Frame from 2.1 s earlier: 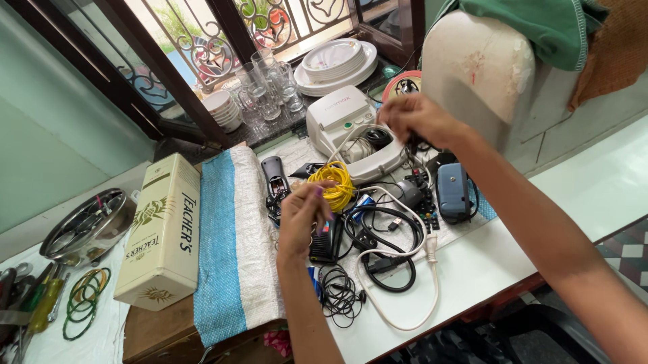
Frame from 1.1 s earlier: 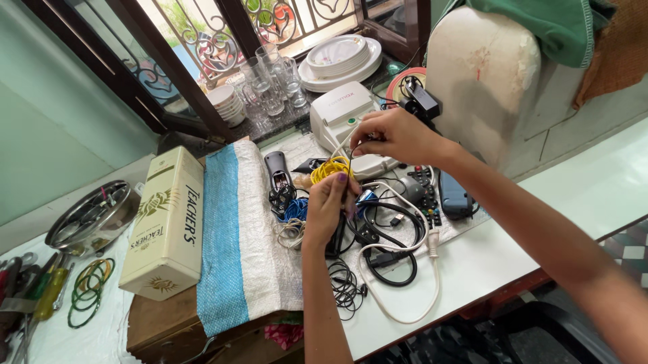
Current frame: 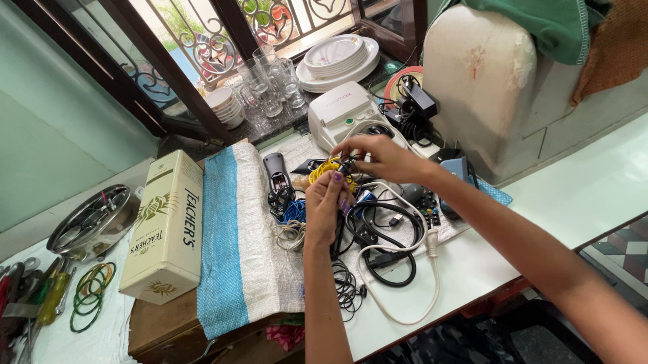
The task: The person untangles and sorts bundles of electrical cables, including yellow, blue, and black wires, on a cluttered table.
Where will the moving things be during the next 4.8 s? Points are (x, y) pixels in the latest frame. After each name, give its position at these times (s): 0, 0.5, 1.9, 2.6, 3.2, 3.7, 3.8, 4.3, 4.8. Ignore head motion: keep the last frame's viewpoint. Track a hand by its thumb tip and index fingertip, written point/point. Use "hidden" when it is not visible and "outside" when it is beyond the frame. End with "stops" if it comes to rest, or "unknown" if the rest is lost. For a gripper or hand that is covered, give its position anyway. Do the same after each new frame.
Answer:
thin black wire: (344, 165) (332, 167) (373, 144) (417, 155) (404, 160) (415, 163) stops
short black USB cable: (385, 218) (385, 218) (385, 218) (385, 218) (385, 218) (369, 198) (368, 197) (353, 154) (347, 173)
left hand: (337, 173)/(346, 187) (325, 163)/(331, 148) (331, 161)/(336, 161) (330, 172)/(328, 171) (338, 176)/(335, 174) (356, 186)/(354, 181) (357, 185)/(360, 177) (359, 175)/(375, 174) (332, 172)/(340, 170)
right hand: (353, 168)/(336, 156) (354, 195)/(352, 192) (373, 155)/(370, 139) (415, 165)/(423, 156) (408, 169)/(403, 157) (394, 218)/(395, 218) (396, 219)/(397, 214) (366, 110)/(365, 115) (360, 149)/(359, 149)

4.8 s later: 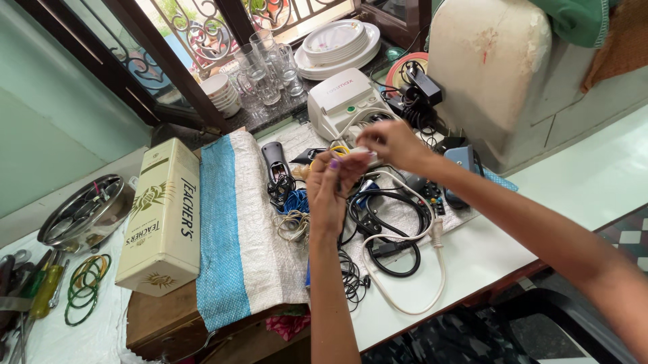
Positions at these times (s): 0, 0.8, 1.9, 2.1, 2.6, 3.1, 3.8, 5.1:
short black USB cable: (349, 162) (341, 169) (421, 144) hidden hidden hidden hidden hidden
white power cord: (404, 258) (404, 258) (404, 258) (404, 258) (394, 227) (339, 173) (341, 112) (285, 155)
left hand: (333, 160)/(342, 158) (326, 156)/(344, 163) (343, 162)/(342, 160) (344, 164)/(343, 163) (391, 190)/(400, 180) (327, 164)/(333, 159) (365, 184)/(367, 175) (313, 172)/(296, 143)
right hand: (362, 136)/(361, 136) (344, 170)/(343, 160) (420, 134)/(421, 135) (411, 146)/(422, 137) (407, 210)/(408, 204) (359, 103)/(363, 97) (384, 34)/(389, 32) (323, 154)/(332, 145)

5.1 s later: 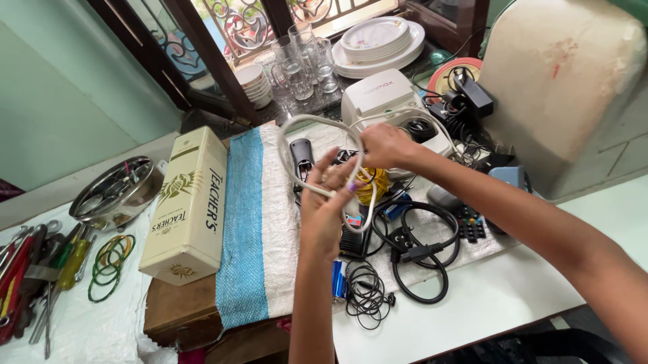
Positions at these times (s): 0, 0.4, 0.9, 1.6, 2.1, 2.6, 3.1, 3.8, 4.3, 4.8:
white power cord: (322, 162) (402, 245) (300, 150) (366, 62) (409, 86) (407, 92) (412, 109) (453, 116) stops
thick black power cord: (421, 249) (421, 249) (421, 249) (421, 249) (421, 249) (421, 249) (422, 246) (430, 239) (373, 187) (429, 195)
left hand: (353, 184)/(337, 151) (393, 263)/(427, 245) (297, 141)/(286, 125) (376, 75)/(345, 71) (401, 96)/(414, 104) (410, 119)/(401, 111) (417, 253)/(405, 233) (416, 192)/(406, 195) (323, 131)/(349, 106) (401, 152)/(388, 129)
right hand: (359, 162)/(370, 153) (348, 145)/(355, 143) (391, 157)/(382, 116) (412, 112)/(414, 57) (421, 117)/(416, 93) (440, 86)/(447, 86) (419, 141)/(422, 140) (419, 186)/(416, 174) (386, 174)/(380, 173) (398, 217)/(394, 214)

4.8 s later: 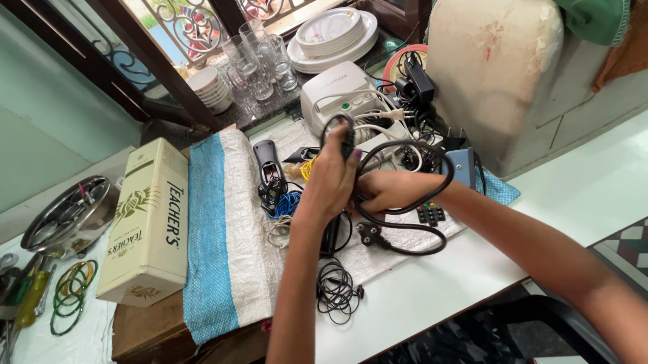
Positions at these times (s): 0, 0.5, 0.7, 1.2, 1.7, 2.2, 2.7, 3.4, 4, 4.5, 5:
thick black power cord: (390, 187) (428, 199) (395, 191) (371, 182) (377, 185) (364, 148) (339, 163) (379, 198) (320, 153) (377, 180) (362, 162)
left hand: (353, 149)/(340, 127) (344, 154)/(336, 166) (301, 145)/(289, 164) (307, 178)/(365, 195) (355, 149)/(343, 131) (397, 150)/(359, 117) (348, 172)/(309, 131) (364, 212)/(374, 201) (365, 124)/(316, 92) (388, 199)/(392, 192) (395, 170)/(377, 152)
right hand: (360, 212)/(357, 209) (411, 208)/(378, 202) (400, 168)/(388, 168) (348, 144)/(343, 126) (363, 208)/(352, 195) (363, 189)/(361, 184) (384, 163)/(384, 161) (353, 137)/(351, 141) (397, 262)/(399, 256) (373, 146)/(372, 141) (409, 166)/(374, 160)

